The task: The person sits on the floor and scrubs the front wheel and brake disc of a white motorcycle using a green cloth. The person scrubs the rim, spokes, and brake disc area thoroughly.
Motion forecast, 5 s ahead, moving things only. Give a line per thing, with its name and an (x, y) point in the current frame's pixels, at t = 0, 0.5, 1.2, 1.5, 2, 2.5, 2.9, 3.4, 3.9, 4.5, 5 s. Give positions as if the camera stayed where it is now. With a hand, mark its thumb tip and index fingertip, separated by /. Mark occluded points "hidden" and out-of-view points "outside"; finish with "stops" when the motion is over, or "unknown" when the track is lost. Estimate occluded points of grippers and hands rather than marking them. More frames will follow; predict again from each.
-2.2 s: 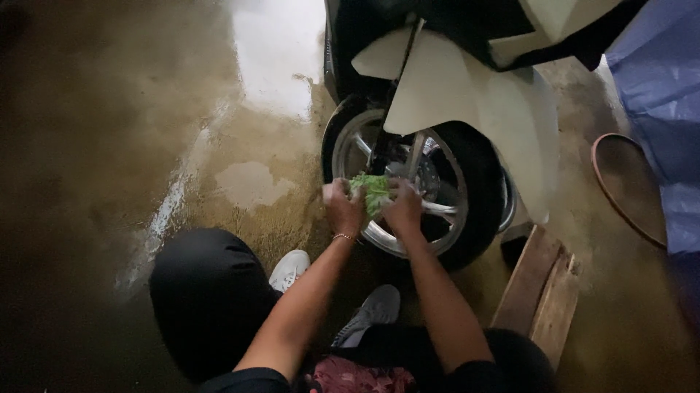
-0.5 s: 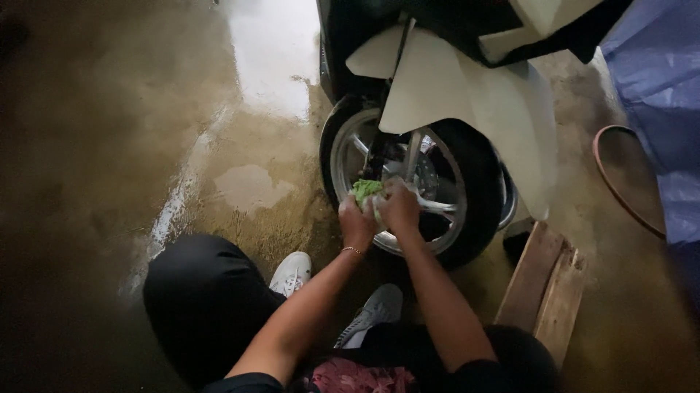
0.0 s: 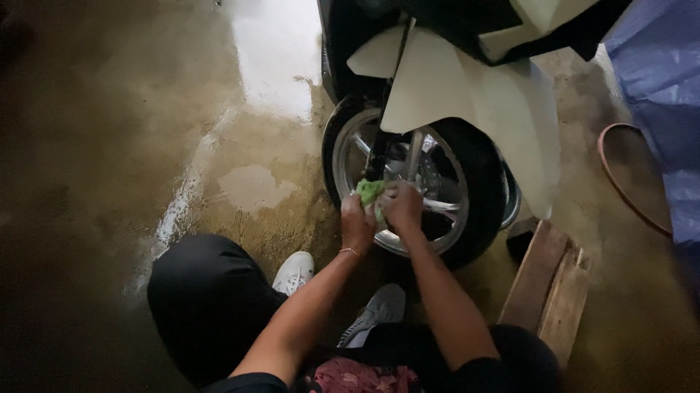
green cloth: (371, 195) (358, 189) (367, 192) (364, 198) (362, 198) (361, 199) (362, 197) (373, 160) (367, 176) (365, 198) (364, 177)
left hand: (371, 206)/(365, 199) (355, 194)/(344, 189) (367, 193)/(374, 189) (364, 188)/(368, 190) (357, 197)/(351, 194) (354, 201)/(354, 200) (359, 194)/(357, 191) (370, 177)/(368, 150) (370, 184)/(362, 179) (364, 196)/(363, 192) (367, 193)/(356, 172)
right hand: (389, 191)/(388, 186) (378, 197)/(382, 195) (378, 191)/(384, 180) (377, 189)/(384, 178) (376, 189)/(382, 178) (374, 188)/(381, 177) (376, 190)/(382, 181) (374, 180)/(387, 166) (381, 188)/(386, 191) (379, 201)/(381, 184) (383, 194)/(385, 183)

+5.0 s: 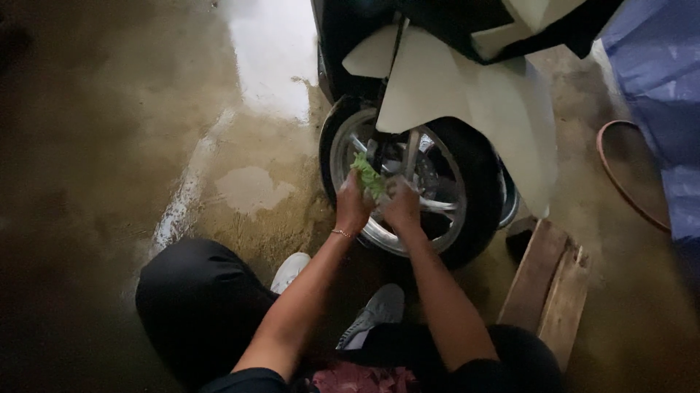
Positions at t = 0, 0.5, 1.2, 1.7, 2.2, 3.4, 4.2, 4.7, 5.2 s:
green cloth: (369, 177) (371, 183) (370, 169) (365, 188) (376, 190) (427, 227) (390, 246) (363, 228) (359, 234)
left hand: (372, 193)/(361, 172) (367, 193)/(362, 189) (370, 175)/(361, 160) (368, 193)/(358, 192) (372, 199)/(364, 198) (437, 248)/(430, 243) (381, 242)/(380, 234) (358, 215)/(354, 217) (355, 217)/(353, 220)
right hand: (388, 194)/(390, 183) (388, 196)/(389, 183) (379, 191)/(386, 166) (384, 197)/(385, 184) (396, 201)/(400, 197) (428, 235)/(430, 237) (407, 241)/(411, 243) (380, 252)/(384, 251) (375, 242)/(373, 246)

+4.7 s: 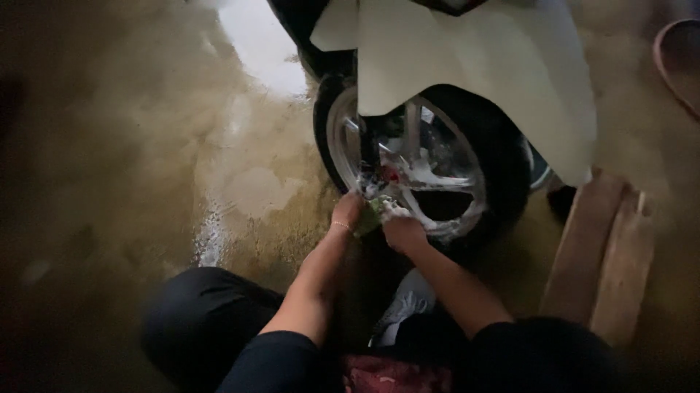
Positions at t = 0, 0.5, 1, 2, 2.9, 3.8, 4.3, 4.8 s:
green cloth: (370, 214) (366, 221) (403, 239) (387, 189) (370, 161) (376, 166) (374, 165) (384, 172)
left hand: (364, 201)/(360, 203) (360, 204)/(360, 206) (397, 233)/(397, 230) (382, 198)/(379, 198) (355, 167)/(346, 144) (365, 165)/(360, 159) (371, 161)/(355, 148) (368, 161)/(371, 151)
right hand: (390, 236)/(395, 234) (381, 229)/(381, 232) (421, 234)/(421, 246) (399, 200)/(396, 177) (388, 165)/(382, 158) (382, 169)/(390, 177) (375, 180)/(384, 156) (397, 166)/(395, 141)

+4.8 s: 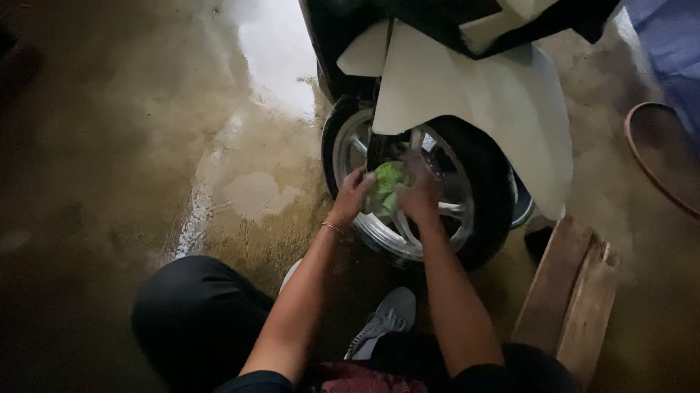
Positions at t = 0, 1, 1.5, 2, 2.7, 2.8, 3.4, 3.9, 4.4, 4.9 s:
green cloth: (386, 187) (378, 195) (378, 195) (373, 194) (363, 204) (363, 204) (371, 192) (374, 188) (380, 176) (385, 185)
left hand: (372, 175)/(374, 167) (373, 163)/(373, 166) (383, 150)/(371, 169) (378, 143)/(361, 160) (374, 132)/(355, 147) (375, 135)/(366, 151) (384, 138)/(381, 148) (384, 147)/(382, 150) (373, 174)/(365, 152) (364, 191)/(367, 156)
right hand: (399, 183)/(399, 160) (374, 205)/(381, 169) (370, 191)/(384, 168) (374, 188)/(381, 161) (365, 199)/(381, 164) (368, 194)/(377, 177) (376, 186)/(381, 179) (380, 186)/(389, 184) (385, 195)/(390, 190) (385, 183)/(394, 171)

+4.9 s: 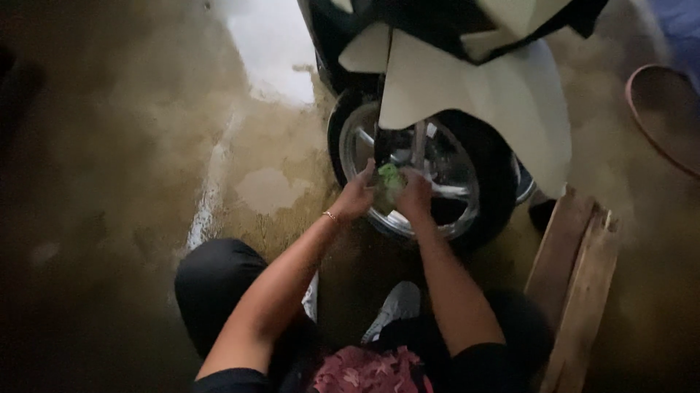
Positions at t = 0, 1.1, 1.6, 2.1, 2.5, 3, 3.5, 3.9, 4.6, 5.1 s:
green cloth: (388, 183) (383, 178) (384, 180) (385, 183) (380, 160) (371, 172) (374, 181) (378, 171) (379, 160) (379, 181)
left hand: (370, 191)/(370, 159) (368, 196)/(373, 162) (364, 194)/(370, 163) (373, 189)/(372, 175) (372, 172)/(363, 163) (359, 172)/(348, 168) (376, 177)/(371, 169) (369, 168)/(360, 160) (371, 184)/(370, 150) (377, 191)/(366, 180)
right hand: (388, 182)/(395, 169) (382, 185)/(388, 176) (387, 191)/(397, 169) (392, 191)/(398, 184) (394, 175)/(391, 154) (386, 180)/(381, 161) (390, 178)/(388, 179) (394, 170)/(397, 159) (377, 179)/(391, 148) (387, 192)/(394, 168)

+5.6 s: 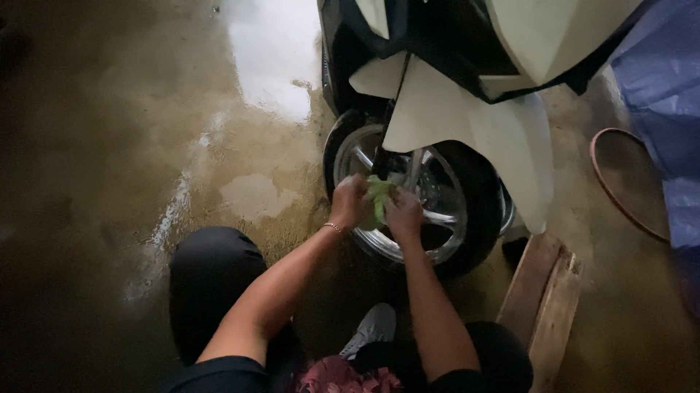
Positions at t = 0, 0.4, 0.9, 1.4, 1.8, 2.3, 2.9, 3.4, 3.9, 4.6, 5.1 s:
green cloth: (377, 199) (378, 190) (383, 195) (391, 189) (389, 196) (392, 194) (367, 192) (371, 204) (367, 193) (368, 201) (363, 196)
left hand: (370, 195)/(365, 188) (372, 197)/(367, 178) (373, 198)/(366, 185) (370, 195)/(367, 178) (369, 193)/(365, 178) (380, 193)/(370, 190) (348, 170)/(347, 157) (343, 184)/(338, 186) (371, 171)/(371, 167) (366, 177)/(368, 186) (374, 164)/(376, 171)
right hand: (382, 196)/(397, 177) (379, 206)/(387, 190) (399, 200)/(402, 185) (374, 199)/(394, 189) (375, 207)/(388, 187) (401, 182)/(400, 181) (383, 203)/(387, 196) (383, 200)/(396, 191) (386, 203)/(386, 193) (380, 210)/(381, 199) (371, 208)/(380, 195)

